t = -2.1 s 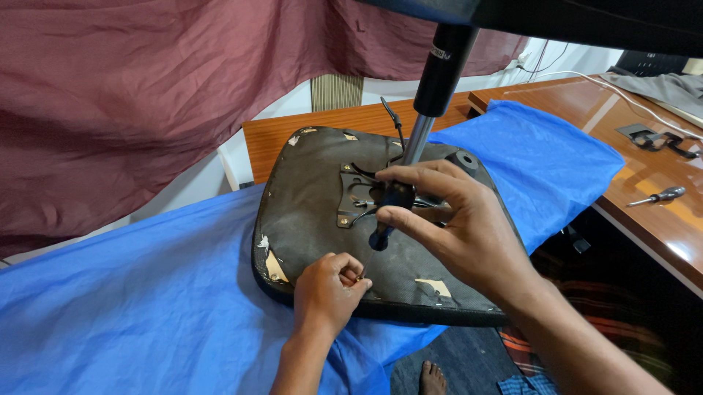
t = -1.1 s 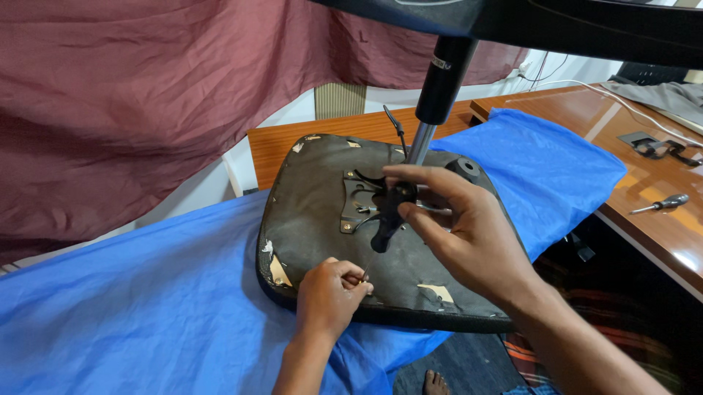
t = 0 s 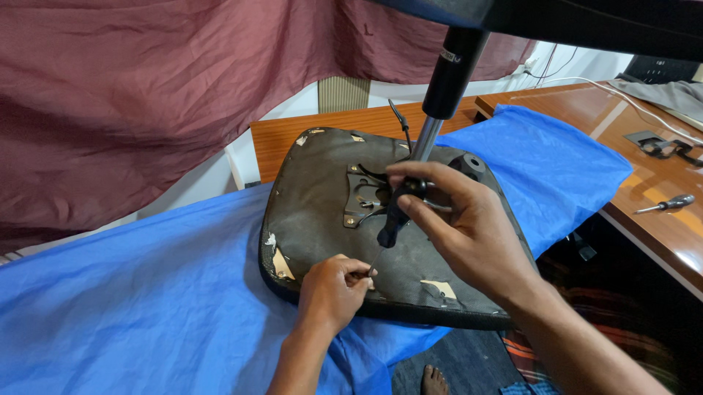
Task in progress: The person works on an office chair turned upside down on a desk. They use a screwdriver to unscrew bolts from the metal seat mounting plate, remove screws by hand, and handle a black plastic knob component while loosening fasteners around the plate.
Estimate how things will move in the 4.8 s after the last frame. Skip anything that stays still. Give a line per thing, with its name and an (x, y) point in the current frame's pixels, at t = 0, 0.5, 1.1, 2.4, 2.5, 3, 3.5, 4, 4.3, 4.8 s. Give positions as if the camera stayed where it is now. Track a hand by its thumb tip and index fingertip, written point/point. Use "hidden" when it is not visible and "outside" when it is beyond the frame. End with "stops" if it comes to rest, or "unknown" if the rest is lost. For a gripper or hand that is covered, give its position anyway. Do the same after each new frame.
screwdriver with black and blue handle: (393, 222) (401, 220) (429, 201) (392, 215) (377, 219) (301, 209) (294, 209) (296, 215) (302, 207) (305, 200)
small metal bolt: (366, 275) (365, 277) (370, 259) (384, 265) stops
left hand: (371, 281)/(371, 273) (375, 282)/(359, 276) (381, 263)/(365, 257) (352, 270)/(352, 245) (351, 268)/(351, 252) (288, 260)/(290, 247) (289, 260)/(290, 247) (297, 245)/(294, 226) (297, 225)/(297, 202) (308, 222)/(300, 189)
right hand: (403, 203)/(393, 172) (401, 206)/(400, 170) (451, 192)/(441, 151) (415, 200)/(411, 161) (398, 207)/(391, 166) (304, 197)/(295, 153) (292, 196)/(278, 156) (293, 196)/(281, 170) (311, 189)/(292, 168) (321, 191)/(300, 164)

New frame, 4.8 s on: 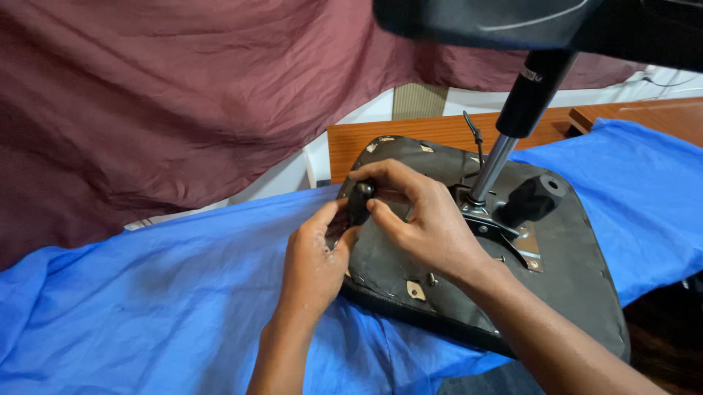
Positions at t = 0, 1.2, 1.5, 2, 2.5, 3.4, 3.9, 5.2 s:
screwdriver with black and blue handle: (357, 210) (353, 222) (352, 213) (327, 207) (333, 205) (329, 207) (329, 208) (310, 205)
left hand: (358, 229)/(354, 198) (368, 230)/(353, 207) (363, 229)/(350, 208) (347, 230)/(335, 200) (342, 225)/(340, 198) (339, 232)/(335, 199) (342, 233)/(327, 200) (318, 215)/(317, 176)
right hand: (371, 204)/(355, 178) (364, 212)/(346, 174) (357, 209)/(349, 185) (335, 193)/(320, 167) (343, 197)/(333, 171) (330, 201)/(319, 174) (314, 223)/(317, 176) (316, 238)/(315, 208)

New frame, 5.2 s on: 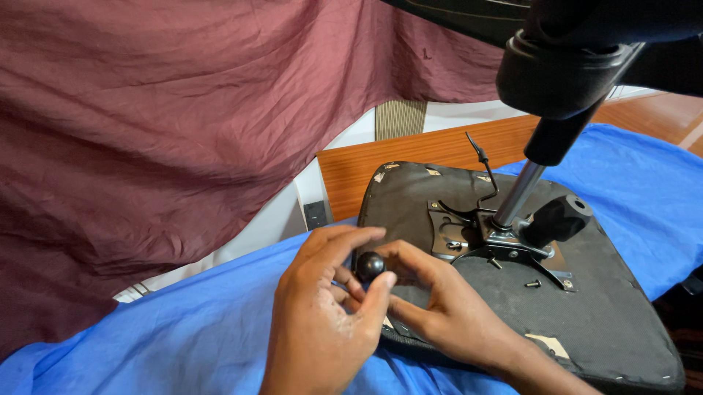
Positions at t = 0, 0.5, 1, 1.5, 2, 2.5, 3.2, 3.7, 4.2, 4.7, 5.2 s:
screwdriver with black and blue handle: (369, 269) (376, 273) (368, 270) (374, 265) (386, 270) (382, 269) (387, 259) (394, 259) (386, 262) (391, 264) (386, 258)
left hand: (385, 283)/(378, 240) (379, 288)/(384, 247) (381, 284)/(376, 249) (390, 277)/(377, 243) (399, 283)/(387, 241) (395, 283)/(383, 245) (404, 272)/(392, 236) (408, 276)/(394, 230) (411, 272)/(393, 245) (414, 277)/(395, 233) (404, 278)/(386, 234)
right hand: (378, 303)/(369, 269) (381, 306)/(371, 262) (380, 315)/(367, 275) (381, 314)/(376, 270) (385, 304)/(383, 264) (386, 309)/(382, 282) (393, 308)/(379, 272) (393, 303)/(382, 276) (392, 309)/(382, 280) (387, 299)/(372, 272) (387, 294)/(375, 274)

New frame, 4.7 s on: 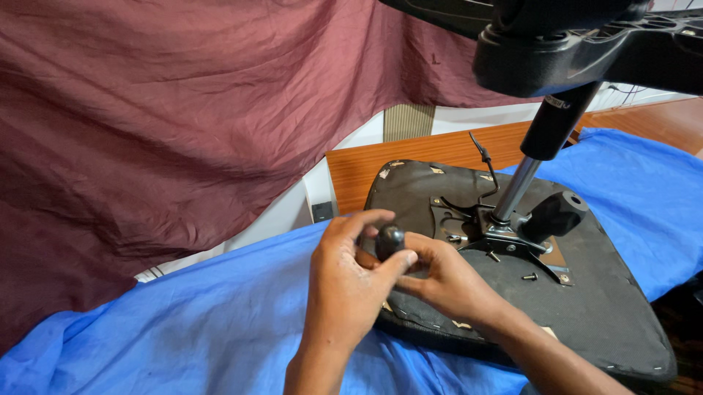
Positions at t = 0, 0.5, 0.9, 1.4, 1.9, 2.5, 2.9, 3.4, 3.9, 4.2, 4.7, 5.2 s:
left hand: (407, 256)/(391, 216) (398, 256)/(383, 217) (398, 255)/(387, 218) (404, 269)/(394, 230) (394, 265)/(391, 230) (410, 261)/(387, 232) (408, 259)/(386, 230) (408, 265)/(388, 223) (407, 271)/(399, 229) (406, 259)/(382, 223) (401, 266)/(388, 224) (406, 263)/(396, 228)
right hand: (383, 279)/(371, 255) (384, 275)/(374, 258) (384, 279)/(372, 253) (386, 286)/(374, 264) (389, 280)/(378, 249) (382, 287)/(372, 256) (386, 289)/(375, 248) (385, 283)/(373, 243) (387, 287)/(374, 264) (385, 288)/(379, 268) (388, 281)/(379, 262) (392, 282)/(381, 243)

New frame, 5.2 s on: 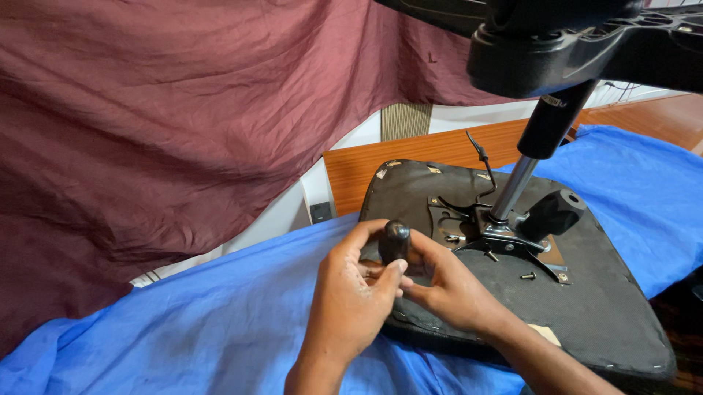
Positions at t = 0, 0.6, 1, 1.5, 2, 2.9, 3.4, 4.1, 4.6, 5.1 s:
left hand: (404, 264)/(394, 228) (407, 258)/(389, 229) (407, 260)/(384, 233) (382, 303)/(379, 288) (384, 298)/(380, 290) stops
right hand: (391, 283)/(380, 243) (390, 283)/(375, 258) (389, 276)/(377, 242) (394, 266)/(386, 248) (397, 234)/(398, 195) (403, 224)/(393, 201) (408, 229)/(391, 195) (407, 228)/(397, 197) (410, 231)/(390, 199) (394, 240)/(388, 208)

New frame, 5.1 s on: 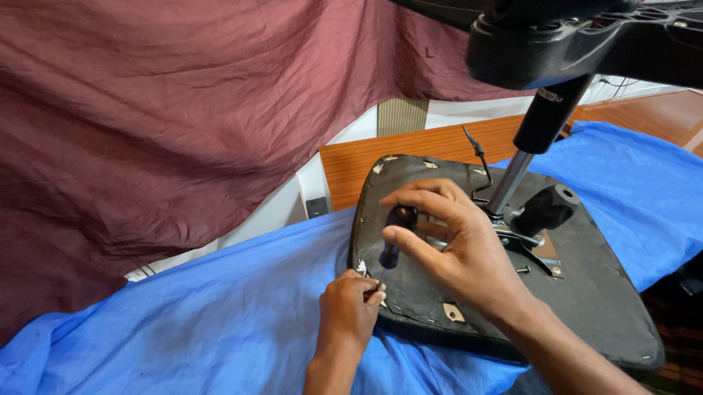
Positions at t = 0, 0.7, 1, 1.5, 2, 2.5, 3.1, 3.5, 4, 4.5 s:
right hand: (393, 235)/(387, 204) (411, 217)/(395, 189) (403, 226)/(394, 193) (406, 224)/(393, 195) (390, 237)/(392, 200) (389, 232)/(385, 204) (407, 222)/(391, 194) (399, 228)/(392, 196) (390, 230)/(387, 198) (396, 223)/(389, 194)

